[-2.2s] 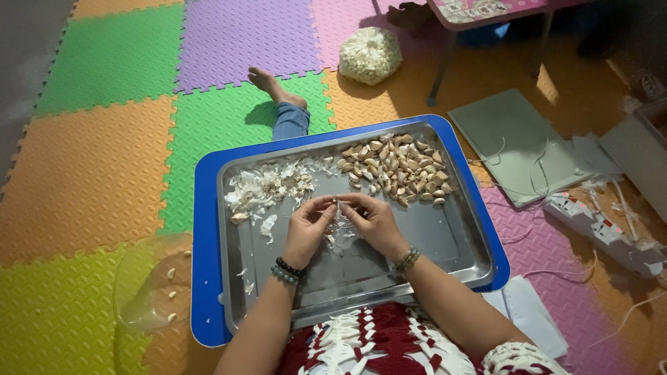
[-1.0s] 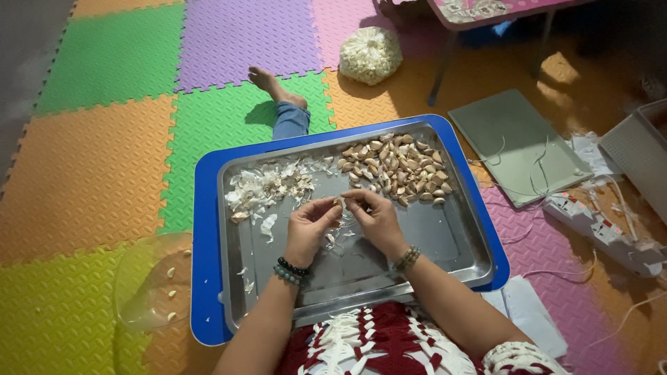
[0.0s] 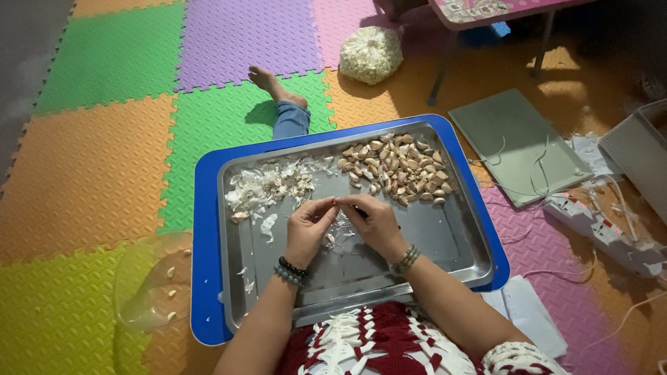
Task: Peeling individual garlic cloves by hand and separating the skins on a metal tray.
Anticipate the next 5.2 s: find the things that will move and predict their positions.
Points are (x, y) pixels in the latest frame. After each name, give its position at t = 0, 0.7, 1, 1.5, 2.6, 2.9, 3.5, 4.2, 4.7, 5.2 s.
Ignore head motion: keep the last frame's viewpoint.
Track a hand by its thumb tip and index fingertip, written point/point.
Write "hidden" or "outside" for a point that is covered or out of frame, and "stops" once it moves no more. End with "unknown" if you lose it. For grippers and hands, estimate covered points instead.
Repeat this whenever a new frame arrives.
right hand: (341, 205)/(338, 201) (349, 199)/(345, 193) (347, 207)/(343, 202) (344, 205)/(339, 194) (344, 224)/(345, 209) (345, 214)/(346, 212) (350, 200)/(343, 193) (342, 204)/(340, 198) (344, 203)/(340, 200) (352, 205)/(348, 196)

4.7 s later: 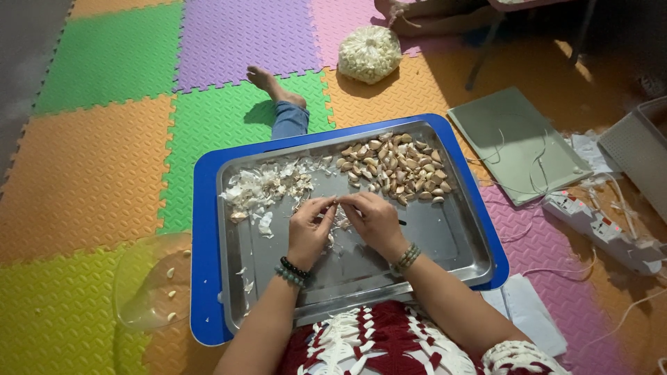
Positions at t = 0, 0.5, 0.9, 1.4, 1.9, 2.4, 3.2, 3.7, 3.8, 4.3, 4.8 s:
left hand: (335, 206)/(336, 197) (334, 205)/(338, 195) (334, 206)/(337, 196) (323, 197)/(328, 190) (338, 208)/(337, 194) stops

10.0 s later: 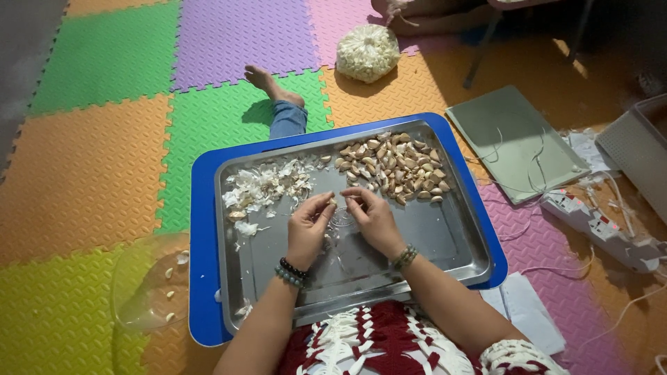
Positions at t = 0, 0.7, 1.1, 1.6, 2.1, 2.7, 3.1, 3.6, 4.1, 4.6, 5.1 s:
small black-handled knife: (362, 205) (358, 210) (359, 211) (360, 208) (357, 210) (358, 211) (359, 210) (357, 212) (358, 210) (364, 231) (358, 218)
left hand: (335, 205)/(333, 192) (337, 206)/(333, 195) (337, 207)/(334, 196) (339, 207)/(335, 197) (335, 204)/(331, 193) (336, 205)/(332, 196) (338, 207)/(332, 199) (337, 204)/(331, 198) (337, 206)/(330, 199) (332, 207)/(335, 200) (314, 202)/(321, 192)

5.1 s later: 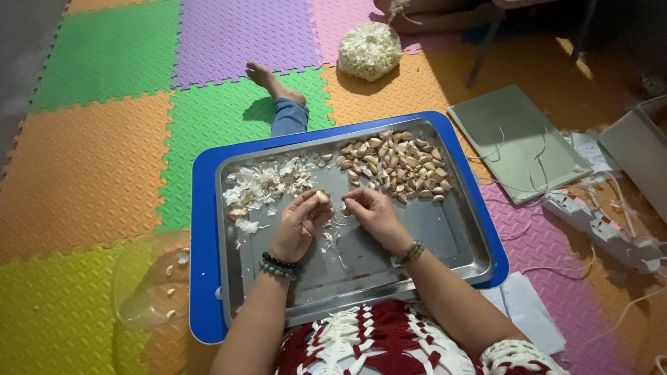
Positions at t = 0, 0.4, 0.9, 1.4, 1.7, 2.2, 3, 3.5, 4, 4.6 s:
garlic clove: (322, 196) (326, 197) (329, 199) stops
small black-handled knife: (359, 217) (354, 207) (360, 208) (353, 204) (354, 204) (360, 209) (362, 208) (359, 206) stops
left hand: (315, 200)/(322, 190) (322, 199)/(325, 190) (327, 199)/(329, 193) (333, 204)/(328, 197) (336, 206)/(329, 197) (340, 209)/(334, 200) (342, 211)/(335, 204) (342, 209)/(335, 200) (340, 206)/(330, 190) (341, 209)/(331, 190)

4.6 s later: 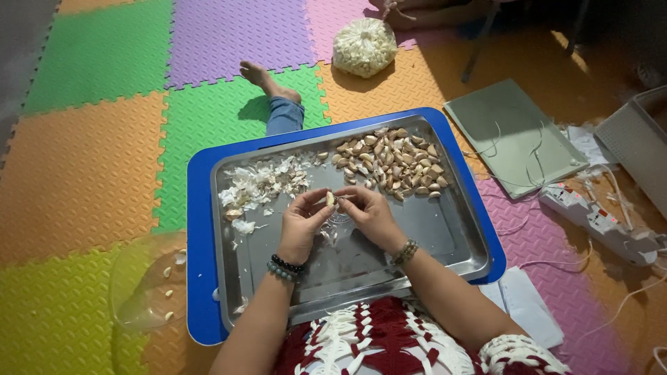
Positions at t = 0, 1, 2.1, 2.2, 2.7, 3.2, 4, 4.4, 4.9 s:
left hand: (337, 208)/(326, 189) (336, 204)/(327, 191) (325, 199)/(325, 193) (325, 198)/(323, 193) (330, 200)/(324, 196) (329, 199)/(324, 199) (330, 200)/(326, 200) (327, 199)/(323, 199) (321, 196)/(318, 196)

